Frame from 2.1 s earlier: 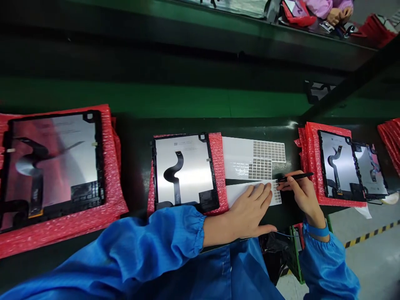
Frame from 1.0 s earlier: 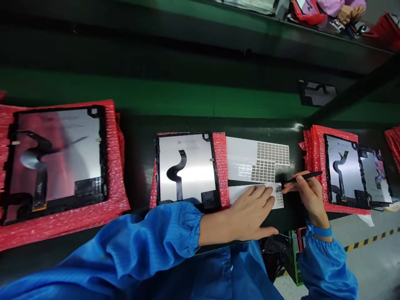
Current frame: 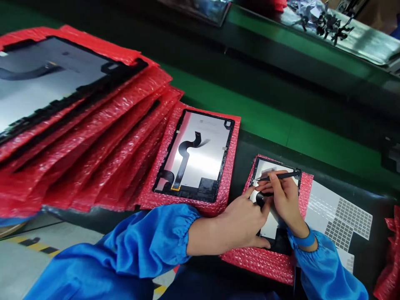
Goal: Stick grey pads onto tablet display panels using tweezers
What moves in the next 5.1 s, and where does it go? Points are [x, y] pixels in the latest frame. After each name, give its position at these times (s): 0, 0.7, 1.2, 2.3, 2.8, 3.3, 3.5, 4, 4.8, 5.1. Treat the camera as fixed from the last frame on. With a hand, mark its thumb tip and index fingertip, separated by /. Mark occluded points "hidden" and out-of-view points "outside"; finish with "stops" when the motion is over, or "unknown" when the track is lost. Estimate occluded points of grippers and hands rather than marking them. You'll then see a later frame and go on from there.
black tweezers: [278, 176] [278, 176] [295, 183] [335, 212] [358, 215] [338, 210] [337, 211] [366, 213] [362, 231] [359, 229]
tablet display panel with flex cable: [273, 204] [273, 204] [271, 206] [207, 148] [197, 155] stops
tablet display panel with flex cable: [392, 155] [392, 155] [392, 155] [392, 155] [392, 155] [330, 139] [328, 138] [286, 164] [269, 208] [269, 208]
left hand: [270, 250]/[267, 200] [267, 242]/[264, 202] [262, 205]/[252, 198] [194, 142]/[181, 106] [239, 136]/[234, 125] [334, 134]/[324, 131] [339, 130]/[328, 128] [303, 196]/[305, 193] outside [310, 261]/[319, 230]
right hand: [269, 172]/[267, 175] [267, 172]/[265, 175] [294, 179]/[287, 180] [334, 210]/[323, 201] [360, 213]/[342, 204] [340, 208]/[323, 201] [338, 208]/[322, 202] [383, 212]/[363, 202] [357, 228]/[345, 223] [353, 224]/[341, 222]

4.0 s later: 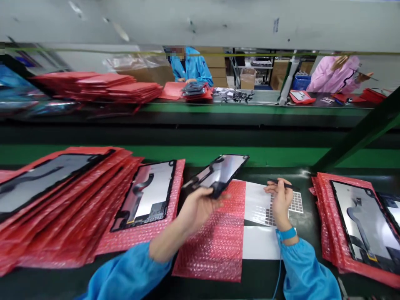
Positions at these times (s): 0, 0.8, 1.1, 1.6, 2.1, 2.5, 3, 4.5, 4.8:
black tweezers: [279, 186] [285, 201] [284, 201] [284, 199] [251, 190] [249, 195] [250, 195] [312, 228] [311, 226]
tablet display panel with flex cable: [217, 175] [216, 213] stops
left hand: [217, 188]/[222, 187] [242, 277]/[251, 277] [259, 248]/[262, 217] [260, 250]/[260, 215] [241, 234]/[241, 219] [236, 227]/[237, 214] [236, 226]/[237, 214] [293, 283]/[289, 246] [292, 284]/[288, 247]
right hand: [281, 179]/[279, 180] [278, 199]/[279, 202] [276, 199]/[278, 203] [278, 199]/[279, 202] [246, 190]/[247, 193] [243, 195]/[244, 199] [243, 196]/[244, 199] [302, 225]/[303, 228] [301, 223]/[301, 227]

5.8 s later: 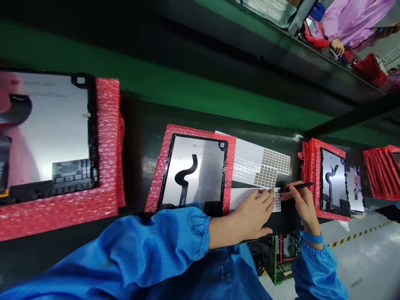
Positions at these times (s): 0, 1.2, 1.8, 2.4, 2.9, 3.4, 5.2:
black tweezers: [297, 187] [202, 151] [198, 150] [200, 148] hidden hidden [230, 158]
tablet display panel with flex cable: [194, 175] [194, 175] [194, 175] [194, 175] [200, 160] [144, 162] hidden
red bubble-wrap sleeve: [192, 177] [192, 177] [192, 177] [192, 177] [201, 158] [141, 172] hidden
left hand: [273, 231]/[273, 198] [207, 214]/[200, 179] [205, 218]/[198, 187] [202, 218]/[196, 184] [156, 168]/[167, 164] [111, 140]/[87, 91] [265, 261]/[263, 246]
right hand: [289, 185]/[288, 186] [186, 147]/[190, 153] [181, 147]/[186, 152] [186, 145]/[191, 151] unknown

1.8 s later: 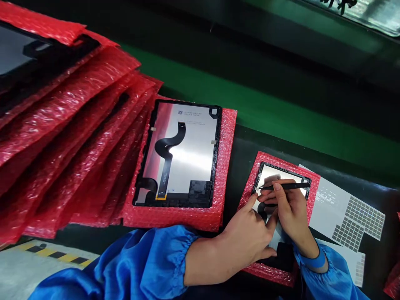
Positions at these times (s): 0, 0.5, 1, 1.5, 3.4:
black tweezers: [285, 187] [289, 186] hidden hidden [307, 196]
tablet display panel with flex cable: [278, 212] [278, 212] [271, 187] [250, 197] hidden
red bubble-wrap sleeve: [277, 218] [277, 218] [273, 186] [247, 207] hidden
left hand: [274, 257]/[267, 217] [278, 262]/[269, 215] [236, 187]/[243, 183] [239, 176]/[240, 138] outside/[302, 294]

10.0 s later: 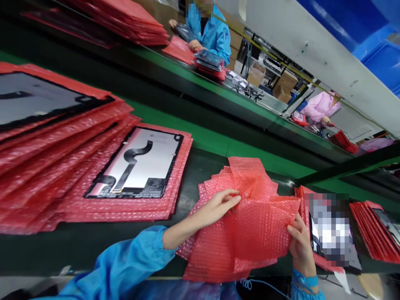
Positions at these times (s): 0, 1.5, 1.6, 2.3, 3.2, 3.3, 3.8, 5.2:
bunch of red bubble-wrap sleeves: [241, 221] hidden [245, 233] [228, 231] [225, 227] [223, 226] [216, 224] [213, 223]
left hand: [240, 198]/[239, 192] [201, 225]/[198, 207] [221, 226]/[220, 218] [223, 204]/[224, 195] [215, 207]/[210, 200] [214, 205]/[211, 200] [203, 208]/[196, 198] [195, 208]/[193, 201]

